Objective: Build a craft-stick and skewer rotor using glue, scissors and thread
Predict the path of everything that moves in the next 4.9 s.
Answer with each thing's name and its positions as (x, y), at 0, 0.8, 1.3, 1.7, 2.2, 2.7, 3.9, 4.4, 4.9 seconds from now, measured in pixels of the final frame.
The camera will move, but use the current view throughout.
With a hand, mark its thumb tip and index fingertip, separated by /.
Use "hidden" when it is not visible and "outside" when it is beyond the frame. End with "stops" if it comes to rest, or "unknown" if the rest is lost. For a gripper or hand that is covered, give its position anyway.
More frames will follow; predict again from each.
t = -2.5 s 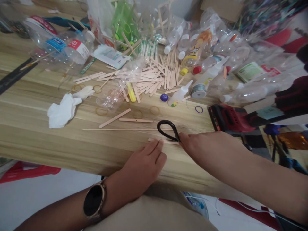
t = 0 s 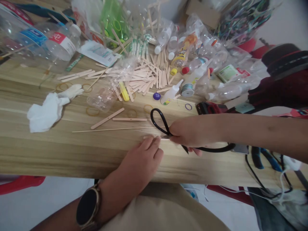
black scissors: (171, 136) (170, 135) (169, 134) (169, 135) (167, 135) (175, 142) (169, 144) (168, 144) (171, 146)
wooden craft stick: (161, 139) (161, 138) (161, 139) (158, 138) (157, 139) (155, 138) stops
right hand: (173, 140)/(182, 150) (178, 140)/(182, 148) (173, 140)/(179, 147) (181, 142)/(182, 149) (178, 140)/(179, 147) (175, 142)/(183, 154) (185, 143)/(178, 149) (182, 141)/(177, 148) unknown

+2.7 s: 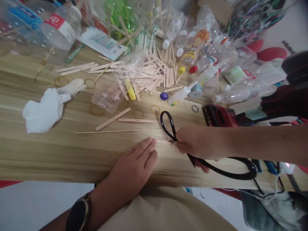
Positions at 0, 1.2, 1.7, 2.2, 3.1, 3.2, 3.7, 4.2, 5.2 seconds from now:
black scissors: (183, 146) (175, 147) (175, 148) (178, 150) (185, 154) (174, 147) (182, 152) (182, 164) (193, 160)
wooden craft stick: (163, 141) (164, 141) (163, 141) (163, 141) (162, 141) (162, 141) (164, 143) (171, 147) (184, 145)
left hand: (153, 161)/(156, 154) (154, 159)/(155, 157) (154, 160)/(156, 155) (154, 161)/(154, 157) (154, 162)/(154, 158) (154, 161)/(155, 157) (153, 159)/(155, 155) (161, 155)/(162, 160) (178, 152)/(176, 155)
right hand: (183, 147)/(191, 159) (193, 148)/(185, 153) (190, 146)/(184, 153) unknown

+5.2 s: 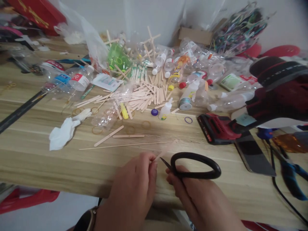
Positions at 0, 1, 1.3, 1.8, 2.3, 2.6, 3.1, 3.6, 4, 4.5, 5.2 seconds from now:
black scissors: (176, 172) (175, 174) (178, 180) (175, 180) (173, 179) (176, 174) (172, 178) (170, 177) (187, 162) (193, 152) (180, 174)
wooden craft stick: (161, 155) (162, 156) (164, 159) (161, 159) (160, 157) (158, 158) (158, 157) (158, 156) (144, 139) (167, 162) (159, 151)
left hand: (152, 161)/(156, 166) (153, 167)/(157, 172) (147, 176)/(159, 171) (141, 180)/(156, 171) (140, 178)/(154, 168) (140, 178)/(154, 167) (138, 177)/(152, 167) (144, 171)/(154, 165) (139, 147)/(137, 163) (160, 165)/(162, 185) (153, 168)/(161, 167)
right hand: (171, 173)/(162, 165) (178, 179)/(169, 179) (181, 183)/(169, 182) (174, 176)/(167, 182) (170, 175)/(163, 178) (165, 173)/(161, 195) (164, 176)/(163, 185) (173, 174)/(164, 173) (175, 161)/(170, 163) (170, 147)/(172, 157) (176, 175)/(171, 171)

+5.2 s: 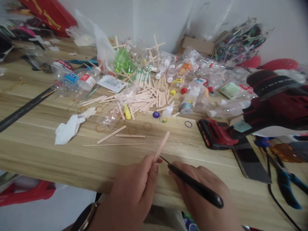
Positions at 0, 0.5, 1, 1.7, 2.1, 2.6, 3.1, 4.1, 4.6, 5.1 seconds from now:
black scissors: (178, 173) (179, 169) (178, 170) (180, 173) (177, 174) (178, 168) (173, 165) (177, 169) (171, 156) (173, 163)
wooden craft stick: (159, 151) (161, 153) (161, 154) (163, 157) (162, 155) (162, 154) (160, 154) (144, 135) (155, 144) (159, 147)
left hand: (153, 165)/(160, 166) (156, 166)/(163, 168) (155, 169)/(162, 168) (149, 176)/(158, 165) (149, 176)/(156, 170) (146, 175)/(154, 166) (144, 175)/(153, 164) (138, 150)/(144, 136) (150, 153)/(151, 162) (149, 164)/(156, 162)
right hand: (175, 173)/(170, 170) (175, 170)/(173, 171) (176, 172)/(175, 177) (171, 169)/(172, 194) (188, 169)/(174, 164) (171, 164)/(170, 184) (170, 166)/(167, 175) (167, 162)/(168, 179) (171, 158)/(175, 165) (182, 160)/(173, 163)

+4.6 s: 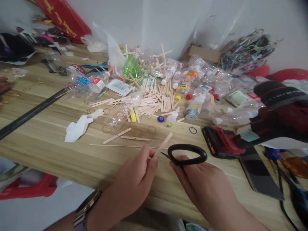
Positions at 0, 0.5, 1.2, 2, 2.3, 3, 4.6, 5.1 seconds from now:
black scissors: (176, 161) (178, 168) (180, 170) (176, 168) (184, 176) (189, 175) (178, 172) (178, 170)
wooden craft stick: (160, 148) (164, 151) (167, 152) (166, 151) (173, 153) (159, 141) (167, 151) (165, 152)
left hand: (155, 157)/(155, 166) (153, 167)/(160, 166) (153, 168)/(161, 162) (154, 167)/(158, 163) (155, 172)/(165, 163) (154, 145)/(156, 160) (155, 165)/(160, 163) (149, 166)/(158, 161)
right hand: (177, 162)/(179, 171) (188, 165)/(177, 168) (166, 163)/(169, 185) (180, 167)/(171, 164) (174, 166)/(171, 185) (176, 170)/(174, 187) (176, 170)/(171, 175) (166, 167)/(167, 186)

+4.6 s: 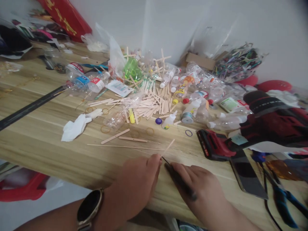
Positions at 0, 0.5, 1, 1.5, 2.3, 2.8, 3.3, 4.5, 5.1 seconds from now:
black scissors: (174, 173) (175, 170) (169, 170) (176, 174) (175, 172) (175, 173) (180, 188) (175, 172) (176, 173)
wooden craft stick: (165, 151) (162, 153) (161, 155) (161, 160) (162, 154) (161, 154) (153, 151) (162, 154) (164, 156)
left hand: (153, 165)/(158, 164) (148, 166)/(156, 161) (157, 165)/(156, 176) (159, 160)/(160, 175) (156, 161)/(155, 171) (150, 166)/(155, 165) (148, 153)/(150, 159) (156, 159)/(161, 168) (157, 165)/(162, 169)
right hand: (173, 170)/(168, 176) (164, 167)/(164, 186) (178, 173)/(169, 170) (172, 174)/(169, 183) (171, 171)/(173, 182) (165, 169)/(166, 191) (187, 183)/(174, 181) (170, 168)/(171, 184) (170, 173)/(169, 190)

